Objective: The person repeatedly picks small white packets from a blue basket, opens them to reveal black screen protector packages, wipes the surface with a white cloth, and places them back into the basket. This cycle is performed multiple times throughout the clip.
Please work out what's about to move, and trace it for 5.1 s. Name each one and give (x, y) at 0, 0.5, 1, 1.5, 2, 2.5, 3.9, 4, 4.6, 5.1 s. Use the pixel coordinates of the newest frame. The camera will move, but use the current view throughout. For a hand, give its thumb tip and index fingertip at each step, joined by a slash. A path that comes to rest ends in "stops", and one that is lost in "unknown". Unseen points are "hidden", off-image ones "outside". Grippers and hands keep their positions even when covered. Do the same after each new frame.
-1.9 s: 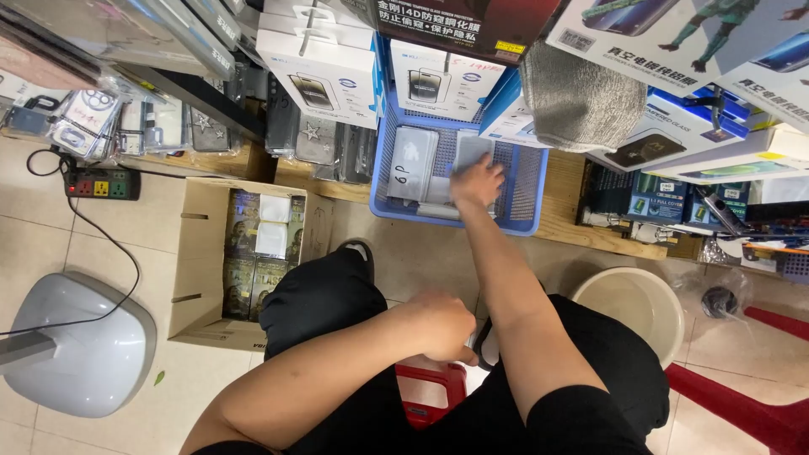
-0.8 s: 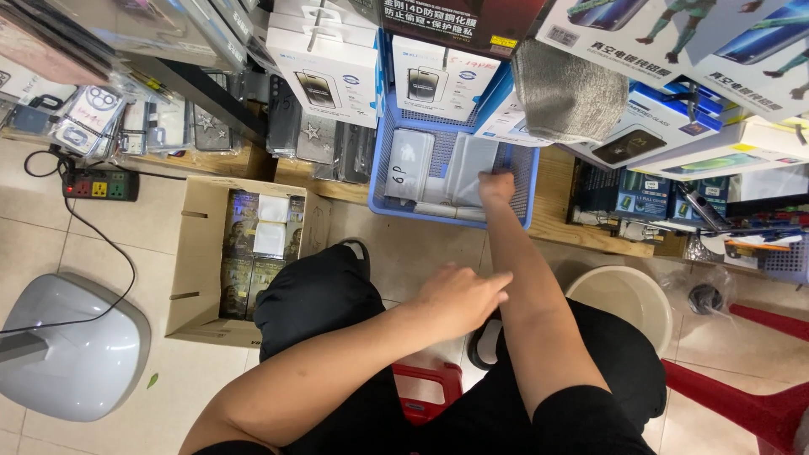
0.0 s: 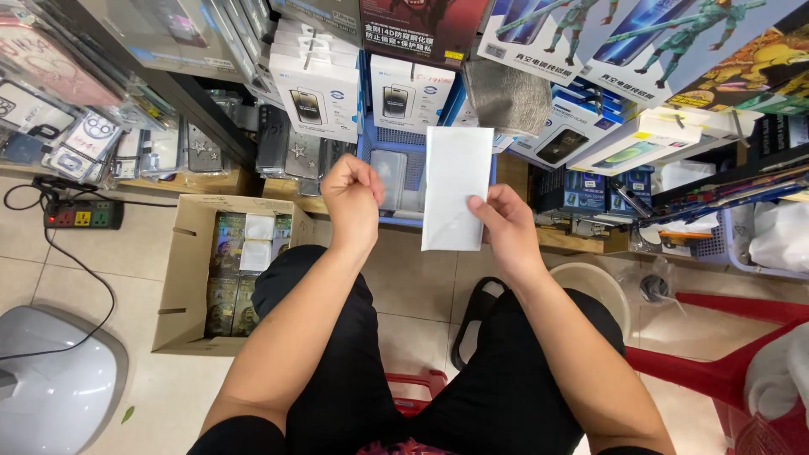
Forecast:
white paper sleeve: (456, 188) (433, 209) (416, 210) (404, 204) (417, 209) (430, 217) (432, 213) (432, 220) (468, 288) (467, 300)
black screen protector: hidden hidden hidden hidden hidden (436, 159) (398, 158) (408, 155) (495, 214) (543, 197)
left hand: (370, 175)/(364, 185) (420, 162)/(455, 167) (386, 164)/(459, 176) (368, 156)/(447, 164) (389, 163)/(461, 175) (405, 173)/(463, 186) (403, 195)/(442, 176) (408, 186)/(449, 176) (465, 238)/(518, 271) (467, 252)/(517, 280)
right hand: (471, 196)/(471, 202) (449, 216)/(453, 219) (494, 216)/(514, 228) (475, 230)/(472, 255) (417, 252)/(413, 269) (423, 249)/(416, 253) (387, 313)/(367, 291) (430, 308)/(418, 291) (529, 199)/(475, 175) (621, 144)/(569, 130)

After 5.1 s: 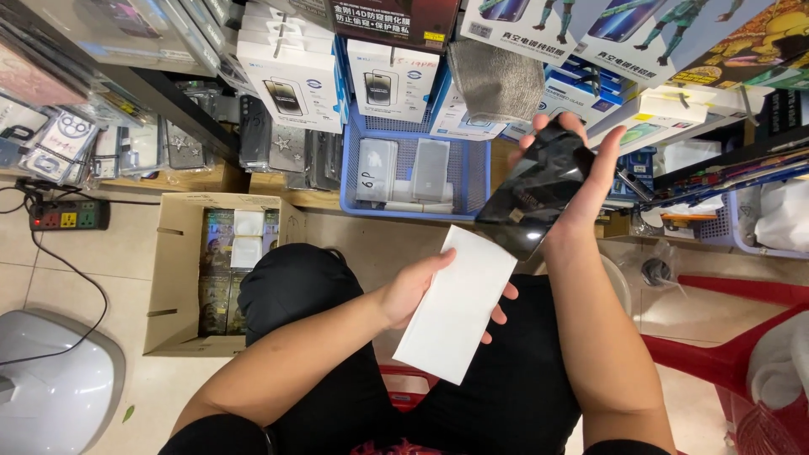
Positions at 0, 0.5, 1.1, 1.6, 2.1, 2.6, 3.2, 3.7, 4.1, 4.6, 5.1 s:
white paper sleeve: (455, 305) (433, 307) (415, 249) (408, 242) (387, 220) (393, 228) (402, 242) (386, 220) (387, 221) (411, 243) (394, 233)
black screen protector: (536, 190) (445, 251) (418, 245) (411, 238) (388, 219) (395, 224) (406, 242) (389, 219) (391, 220) (413, 248) (396, 229)
left hand: (454, 253)/(508, 280) (424, 208)/(483, 234) (387, 182)/(450, 201) (390, 189)/(434, 185) (350, 163)/(419, 167) (359, 165)/(416, 165) (374, 170)/(436, 176) (346, 160)/(415, 169) (346, 164)/(416, 168) (385, 198)/(428, 202) (360, 165)/(415, 166)
right hand: (619, 131)/(563, 116) (488, 173)/(445, 178) (465, 215)/(445, 162) (427, 248)/(409, 189) (407, 332)/(375, 267) (433, 269)/(412, 197) (413, 291)/(386, 225) (395, 359)/(354, 296) (404, 350)/(360, 300) (436, 253)/(403, 205) (406, 336)/(367, 274)

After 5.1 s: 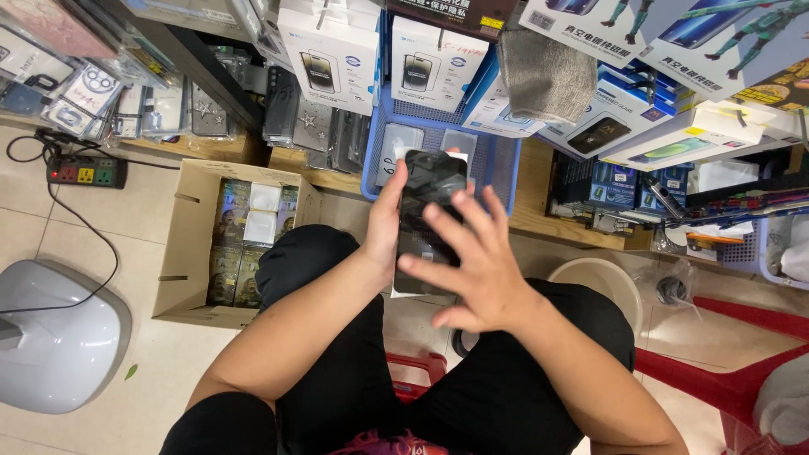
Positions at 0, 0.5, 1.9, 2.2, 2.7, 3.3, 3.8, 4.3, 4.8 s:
white paper sleeve: (427, 227) (434, 239) (442, 238) (443, 237) (417, 207) (388, 179) (397, 193) (388, 188) (395, 193)
black screen protector: (430, 224) (440, 239) (446, 235) (447, 237) (422, 207) (388, 175) (404, 185) (388, 179) (400, 183)
left hand: (400, 153)/(457, 160) (415, 165)/(485, 177) (420, 171)/(478, 193) (423, 174)/(467, 187) (385, 146)/(447, 156) (338, 129)/(393, 118) (347, 135)/(384, 115) (328, 134)/(378, 112) (343, 136)/(382, 120)
right hand: (433, 336)/(397, 269) (441, 296)/(411, 234) (480, 228)/(483, 159) (491, 233)/(489, 157) (488, 261)/(456, 189) (486, 314)/(435, 240) (440, 316)/(415, 248) (462, 290)/(446, 216) (445, 310)/(428, 239)

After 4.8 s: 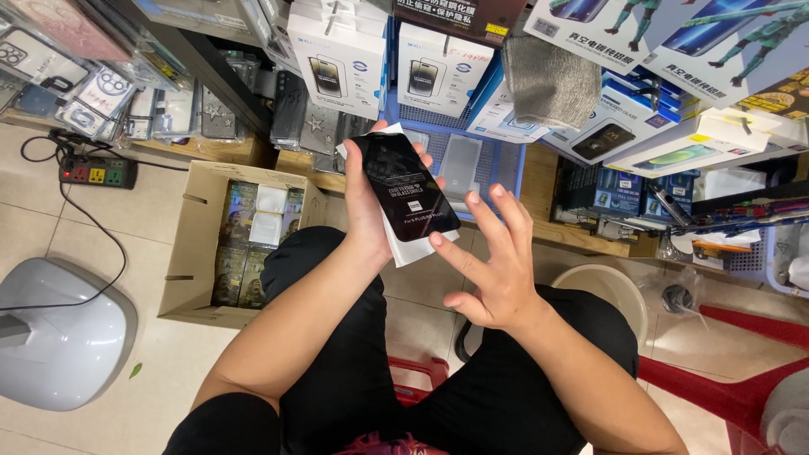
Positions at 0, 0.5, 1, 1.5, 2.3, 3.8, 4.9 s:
white paper sleeve: (398, 196) (397, 207) (439, 231) (459, 225) (429, 211) (437, 220) (439, 222)
black screen protector: (403, 186) (419, 198) (465, 237) (478, 245) (528, 218) (529, 224) (530, 229)
left hand: (348, 139)/(387, 124) (379, 146)/(403, 131) (449, 199)/(472, 166) (498, 264)/(490, 172) (443, 183)/(455, 156) (458, 197)/(471, 160) (459, 203)/(467, 159)
right hand: (446, 312)/(430, 240) (443, 334)/(415, 269) (485, 298)/(451, 229) (520, 249)/(489, 186) (593, 179)/(489, 172) (596, 179)/(481, 180) (600, 195)/(487, 192)

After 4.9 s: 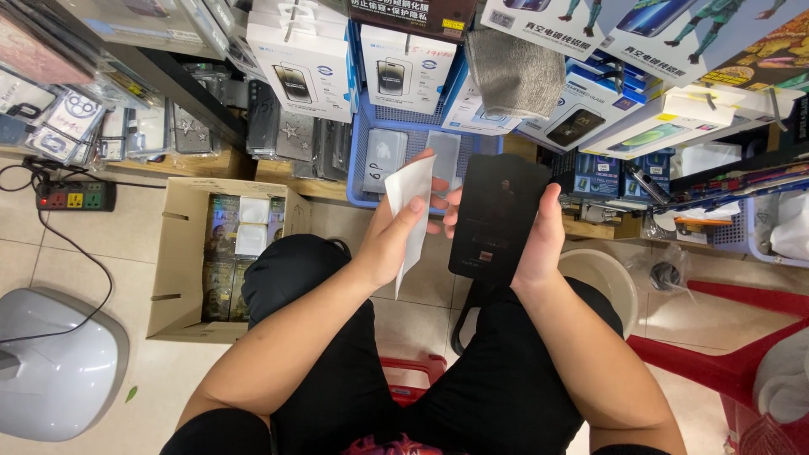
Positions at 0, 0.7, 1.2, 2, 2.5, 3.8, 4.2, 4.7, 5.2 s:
white paper sleeve: (410, 220) (414, 245) (410, 242) (416, 264) (428, 268) (445, 286) (441, 283) (442, 280) (449, 298)
black screen protector: (498, 220) (434, 206) (414, 193) (446, 234) (490, 252) (558, 209) (562, 209) (565, 207) (518, 215)
left hand: (426, 200)/(434, 154) (417, 191)/(451, 185) (387, 165)/(442, 172) (418, 200)/(481, 219) (461, 217)/(476, 225) (471, 271)/(469, 271) (469, 269)/(469, 269) (468, 266)/(462, 267) (480, 274)/(476, 278)
right hand: (563, 181)/(454, 186) (482, 192)/(484, 148) (481, 184)/(474, 186) (514, 216)/(488, 166) (564, 221)/(480, 164) (645, 158)/(562, 121) (647, 154)/(566, 121) (649, 150)/(568, 122) (582, 160)/(515, 128)

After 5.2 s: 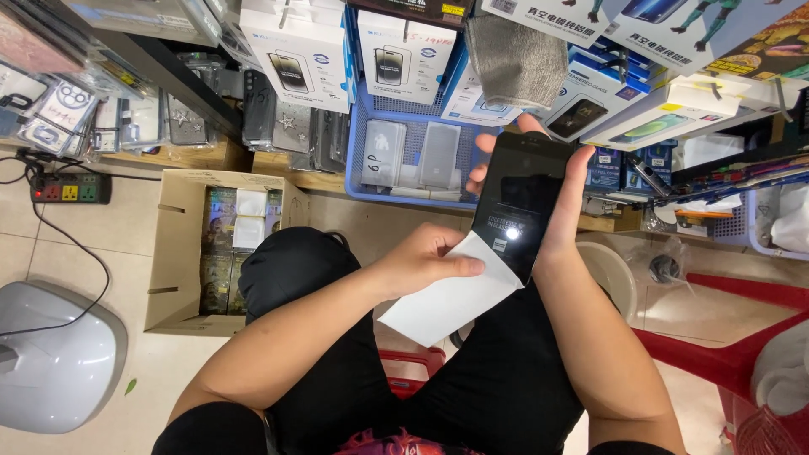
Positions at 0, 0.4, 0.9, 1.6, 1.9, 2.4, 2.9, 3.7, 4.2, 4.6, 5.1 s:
white paper sleeve: (450, 292) (457, 293) (427, 228) (394, 204) (423, 192) (449, 229) (428, 220) (407, 149) (380, 155) stops
black screen protector: (521, 207) (508, 196) hidden hidden hidden hidden hidden hidden hidden hidden hidden
left hand: (481, 267)/(477, 272) (477, 250)/(479, 257) (445, 186)/(438, 204) (344, 112)/(380, 135) (408, 163)/(409, 184) (452, 202)/(431, 223) (426, 170)/(417, 206) (462, 253)/(463, 235) (447, 250)/(442, 232) (449, 256)/(449, 234) (459, 259)/(459, 237)
right hand: (587, 151)/(518, 119) (575, 150)/(522, 125) (459, 195)/(448, 174) (389, 264)/(394, 280) (396, 249)/(395, 262) (478, 180)/(470, 197) (456, 182)/(445, 194) (413, 155)/(417, 148) (391, 163)/(398, 159) (423, 161)/(455, 153) (438, 164)/(451, 167)

